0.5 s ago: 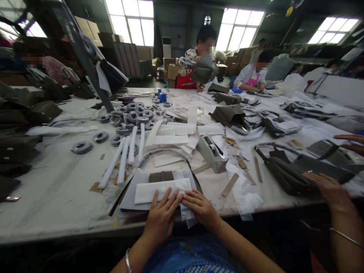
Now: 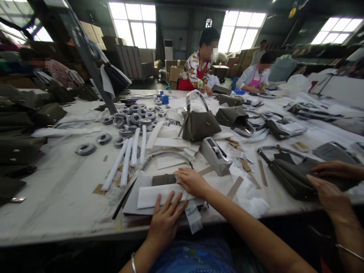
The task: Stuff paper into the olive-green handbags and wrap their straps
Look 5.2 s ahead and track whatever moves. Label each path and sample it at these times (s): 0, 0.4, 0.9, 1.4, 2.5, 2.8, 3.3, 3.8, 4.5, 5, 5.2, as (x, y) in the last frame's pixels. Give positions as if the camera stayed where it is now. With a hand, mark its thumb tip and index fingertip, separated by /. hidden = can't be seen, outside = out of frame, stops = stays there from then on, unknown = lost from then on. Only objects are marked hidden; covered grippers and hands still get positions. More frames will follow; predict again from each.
translucent white paper strip: (191, 210) (192, 209) (192, 211) (194, 209) (196, 226) (196, 231) (186, 197) (188, 198) (188, 195) stops
left hand: (182, 216)/(188, 202) (181, 215)/(187, 203) (181, 215)/(187, 203) (184, 209)/(188, 198) (185, 206)/(188, 196) (183, 206)/(188, 197) (182, 208)/(187, 200) (181, 207)/(185, 199) stops
right hand: (178, 183)/(174, 177) (179, 180)/(182, 182) (190, 211)/(184, 191) (194, 211)/(189, 195) (203, 244)/(196, 246) (205, 242)/(196, 245) (186, 195)/(184, 197) (184, 190)/(186, 190) (220, 153)/(220, 155) unknown

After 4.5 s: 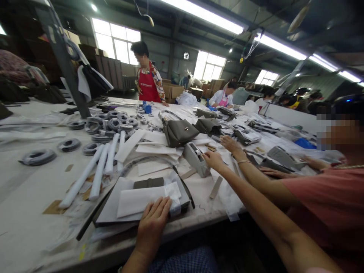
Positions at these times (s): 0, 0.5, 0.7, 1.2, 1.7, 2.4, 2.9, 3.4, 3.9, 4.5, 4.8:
olive-green handbag with white padding: (144, 199) (144, 199) (144, 199) (144, 199) (144, 199) (144, 199) (144, 199) (144, 199) (144, 199) (151, 195) (151, 196)
translucent white paper strip: (173, 198) (173, 198) (173, 198) (173, 196) (173, 197) (173, 202) (175, 200) (173, 201) (174, 204) (177, 186) (177, 189)
piece of clear tape: hidden hidden (208, 160) (213, 171) (208, 188) (169, 197) (171, 196) hidden hidden hidden hidden
left hand: (163, 212)/(172, 200) (162, 212)/(171, 200) (163, 212)/(171, 200) (164, 212)/(171, 201) (163, 211)/(170, 200) (164, 210)/(170, 200) (164, 210)/(170, 201) (164, 210)/(170, 201) (165, 208)/(170, 200) (127, 216)/(147, 200) (131, 217)/(146, 203)

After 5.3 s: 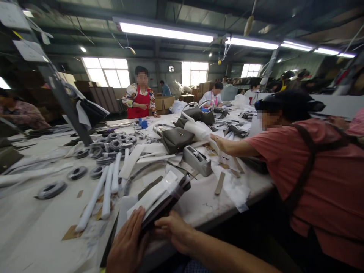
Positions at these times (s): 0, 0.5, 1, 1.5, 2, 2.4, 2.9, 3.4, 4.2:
olive-green handbag with white padding: (152, 203) (149, 202) (149, 201) (150, 199) (150, 201) (150, 202) (150, 199) (147, 193) (163, 211)
translucent white paper strip: (172, 186) (168, 183) (170, 185) (168, 184) (169, 184) (169, 184) (166, 181) (159, 176) hidden
translucent white paper strip: hidden hidden hidden hidden (231, 190) (222, 197) (200, 239) (171, 243) (160, 195)
brown cardboard strip: (220, 183) (220, 183) (217, 180) (199, 169) hidden hidden hidden hidden hidden
left hand: (144, 230)/(143, 212) (138, 230)/(137, 212) (140, 231)/(139, 213) (138, 231)/(138, 214) (140, 231)/(138, 214) (140, 230)/(138, 213) (137, 229)/(134, 213) (133, 227)/(126, 212) (160, 238)/(169, 218)
right hand: (157, 225)/(155, 210) (184, 214)/(178, 208) (215, 190)/(210, 190) (203, 177)/(195, 169) (224, 183)/(222, 184) (216, 194)/(214, 196) (194, 218)/(193, 197) (151, 207)/(151, 204) (153, 191)/(155, 188)

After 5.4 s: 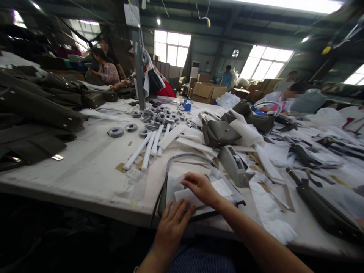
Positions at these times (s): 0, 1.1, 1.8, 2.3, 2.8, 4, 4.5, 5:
translucent white paper strip: (221, 188) (224, 190) (224, 194) (225, 194) (225, 195) (223, 190) stops
translucent white paper strip: (181, 187) (187, 217) (188, 223) (190, 228) (191, 229) (186, 215) (188, 225) (188, 222)
left hand: (186, 218)/(195, 206) (181, 219)/(189, 207) (180, 221)/(189, 212) (181, 220)/(190, 210) (182, 223)/(191, 211) (179, 223)/(190, 215) (180, 214)/(190, 205) (182, 210)/(189, 198)
right hand: (182, 183)/(181, 184) (193, 203)/(188, 200) (189, 208)/(182, 199) (196, 221)/(189, 217) (204, 230)/(193, 224) (177, 184)/(178, 187) (196, 227)/(189, 204) (198, 213)/(193, 215)

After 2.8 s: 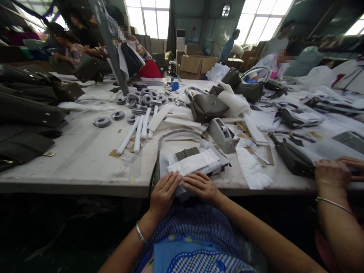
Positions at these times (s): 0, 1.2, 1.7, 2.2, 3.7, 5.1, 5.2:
translucent white paper strip: (182, 190) (179, 182) (179, 187) (179, 185) (182, 195) (179, 169) (179, 169)
left hand: (175, 187)/(181, 177) (172, 188)/(181, 180) (173, 181)/(180, 172) (174, 178)/(179, 167) (175, 176)/(180, 167) (171, 175)/(176, 169) (172, 176)/(177, 169)
right hand: (193, 189)/(184, 186) (168, 159)/(170, 161) (187, 188)/(179, 171) (187, 176)/(183, 179) (186, 193)/(179, 194) (176, 166)/(176, 164) (176, 165)/(176, 164)

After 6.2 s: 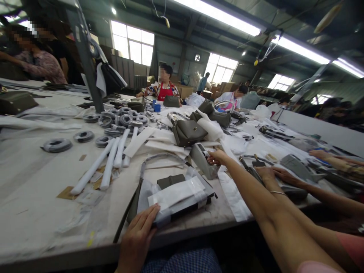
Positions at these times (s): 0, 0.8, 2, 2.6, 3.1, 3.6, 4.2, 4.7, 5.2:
translucent white paper strip: (197, 190) (198, 191) (197, 190) (196, 197) (195, 197) (195, 197) (193, 192) (195, 192) (193, 182)
piece of clear tape: (208, 157) (223, 177) (223, 190) (160, 205) (159, 207) (159, 208) (158, 199) hidden hidden
right hand: (206, 151)/(207, 155) (223, 176)/(225, 179) (224, 190)/(228, 189) (163, 212)/(167, 201) (159, 211)/(161, 200) (160, 208)/(160, 200) (155, 198)/(155, 191) (155, 176)/(156, 175) (151, 189)/(153, 186)

